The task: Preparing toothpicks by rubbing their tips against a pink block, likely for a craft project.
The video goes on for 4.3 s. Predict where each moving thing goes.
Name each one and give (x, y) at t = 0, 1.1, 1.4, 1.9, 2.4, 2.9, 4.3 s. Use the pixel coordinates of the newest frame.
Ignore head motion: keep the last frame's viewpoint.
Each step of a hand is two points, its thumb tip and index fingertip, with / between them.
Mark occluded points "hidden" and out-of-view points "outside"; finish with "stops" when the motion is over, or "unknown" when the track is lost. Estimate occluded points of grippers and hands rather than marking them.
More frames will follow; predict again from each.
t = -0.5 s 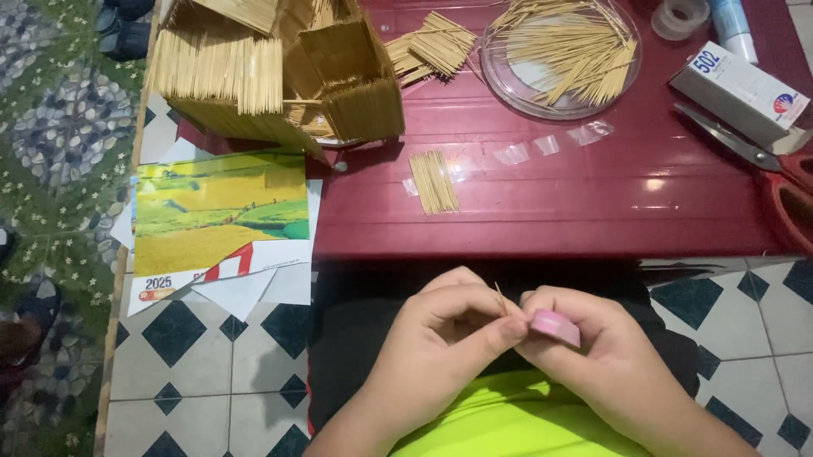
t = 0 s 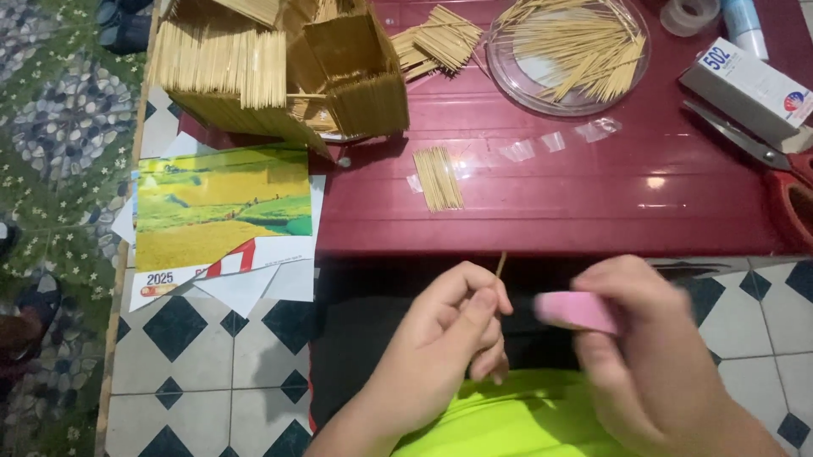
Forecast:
pink sanding block: (575, 311) (529, 301) (507, 279) (501, 309) (513, 295) (541, 285) (561, 326)
single wooden toothpick: (499, 270) (501, 271) (499, 271) (496, 269) (493, 261) (505, 268) (515, 281)
left hand: (494, 289)/(503, 313) (488, 301)/(506, 322) (486, 303)/(501, 319) (487, 298)/(501, 323) (480, 297)/(505, 305) (490, 301)/(505, 320) (506, 304)/(513, 338)
right hand: (585, 327)/(569, 299) (549, 291)/(532, 254) (539, 291)/(526, 259) (521, 312)/(515, 276) (538, 315)/(528, 260) (565, 307)/(533, 267) (575, 345)/(568, 299)

